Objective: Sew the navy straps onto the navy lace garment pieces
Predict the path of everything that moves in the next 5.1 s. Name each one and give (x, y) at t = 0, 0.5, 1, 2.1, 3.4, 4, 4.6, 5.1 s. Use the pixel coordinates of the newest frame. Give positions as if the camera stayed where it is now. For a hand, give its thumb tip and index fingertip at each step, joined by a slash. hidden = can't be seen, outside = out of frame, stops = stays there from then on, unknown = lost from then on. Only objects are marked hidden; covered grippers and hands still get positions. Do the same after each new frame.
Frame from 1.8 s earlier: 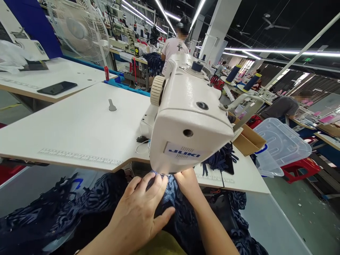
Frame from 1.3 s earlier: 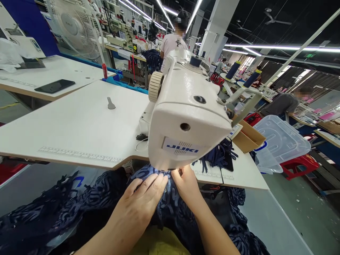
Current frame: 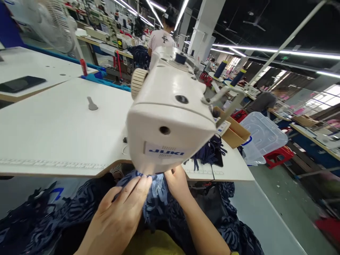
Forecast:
navy lace garment piece: (158, 198) (163, 198) (171, 224) (163, 202) (161, 205) (165, 202) (163, 203) (164, 205)
navy strap: hidden hidden hidden (189, 166) (164, 173) hidden hidden hidden
left hand: (135, 203)/(153, 184) (148, 208)/(159, 183) (157, 205)/(165, 197) (150, 201)/(158, 188) (151, 196)/(160, 186) (156, 195)/(163, 185) (155, 191)/(160, 180) (156, 190)/(161, 179)
right hand: (166, 165)/(165, 168) (166, 180)/(161, 186) (182, 185)/(173, 187) (187, 169)/(184, 174) (164, 172)/(163, 170) (163, 168)/(165, 170) (161, 162)/(157, 158) (160, 161)/(155, 155)

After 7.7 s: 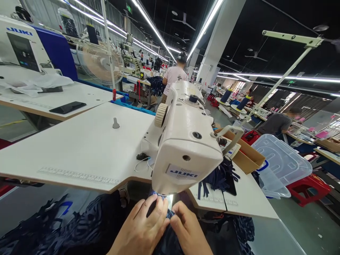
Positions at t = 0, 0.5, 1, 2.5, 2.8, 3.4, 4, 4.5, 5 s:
navy lace garment piece: (169, 234) (168, 238) outside (172, 229) (172, 227) (176, 228) (180, 226) (169, 220) (169, 228)
left hand: (164, 219)/(169, 204) (168, 228)/(173, 213) (160, 250)/outside (168, 225)/(171, 205) (168, 221)/(171, 203) (169, 220)/(169, 201) (179, 237)/(170, 203) (146, 221)/(157, 202) (146, 218)/(167, 209)
right hand: (170, 211)/(172, 220) (175, 225)/(170, 230) (166, 226)/(162, 231) (175, 193)/(175, 192) (175, 193)/(175, 192) (181, 196)/(180, 200) (199, 205)/(203, 217) (195, 200)/(194, 198) (179, 201)/(173, 190)

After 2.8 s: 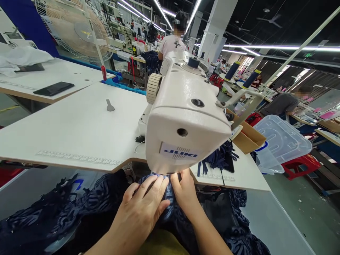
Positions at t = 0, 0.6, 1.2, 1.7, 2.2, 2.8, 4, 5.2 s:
navy lace garment piece: (171, 202) (175, 203) (180, 200) (168, 196) (168, 202) (170, 206) (169, 204) (166, 206)
left hand: (167, 197)/(170, 181) (168, 196)/(168, 180) (177, 211)/(169, 181) (145, 197)/(156, 181) (145, 195)/(166, 187) (149, 195)/(166, 186) (150, 197)/(166, 183) (147, 199)/(161, 181)
right hand: (175, 172)/(174, 171) (180, 175)/(179, 178) (198, 182)/(201, 192) (194, 179)/(193, 177) (178, 180)/(172, 170) (173, 174)/(162, 176) (174, 174)/(167, 179) (173, 174)/(168, 180)

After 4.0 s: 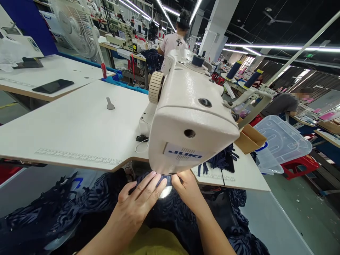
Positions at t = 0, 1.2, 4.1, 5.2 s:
navy lace garment piece: (170, 204) (167, 206) (159, 219) (158, 223)
left hand: (151, 197)/(167, 183) (148, 199)/(162, 181) outside (148, 212)/(156, 201)
right hand: (175, 173)/(168, 178) (174, 174)/(169, 180) (223, 174)/(223, 170) (166, 203)/(158, 193)

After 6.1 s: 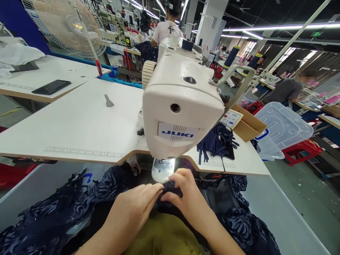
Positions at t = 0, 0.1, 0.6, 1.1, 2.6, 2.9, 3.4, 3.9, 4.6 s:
navy lace garment piece: (167, 195) (163, 201) (159, 199) (160, 201) (170, 195) (164, 188) (171, 187) (177, 190) (177, 191)
navy strap: hidden hidden hidden (163, 193) (183, 170) (177, 163) (171, 163) hidden hidden
left hand: (157, 196)/(162, 190) (157, 197)/(162, 193) (153, 196)/(156, 192) (161, 201)/(160, 207) (163, 184)/(158, 184) (149, 178)/(164, 169) (160, 184)/(172, 176) (166, 180)/(172, 171) (167, 178)/(171, 168)
right hand: (166, 191)/(167, 179) (165, 197)/(163, 194) (165, 189)/(161, 193) (166, 198)/(156, 195) (174, 178)/(174, 177) (169, 167)/(171, 164) (175, 160)/(173, 158) (172, 154)/(170, 156) (172, 153)/(168, 154)

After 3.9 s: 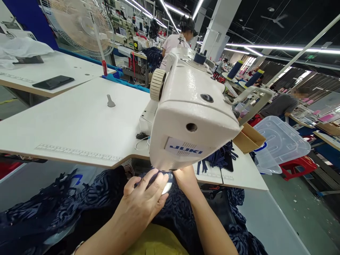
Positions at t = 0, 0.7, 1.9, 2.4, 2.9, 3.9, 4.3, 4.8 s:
navy lace garment piece: (174, 204) (175, 205) (160, 194) (100, 204) (100, 195) hidden hidden hidden
navy lace garment piece: hidden hidden hidden hidden (165, 210) (145, 203) (163, 203) (165, 195)
left hand: (164, 192)/(171, 182) (165, 190)/(171, 179) (145, 190)/(136, 173) (77, 198)/(77, 195) (103, 204)/(101, 200) (150, 214)/(143, 228) (164, 198)/(154, 213) (152, 200)/(167, 194)
right hand: (172, 163)/(169, 165) (171, 162)/(167, 163) (178, 175)/(176, 181) (171, 225)/(175, 225) (160, 194)/(161, 193) (151, 213)/(146, 208) (172, 200)/(174, 203) (167, 188)/(174, 194)

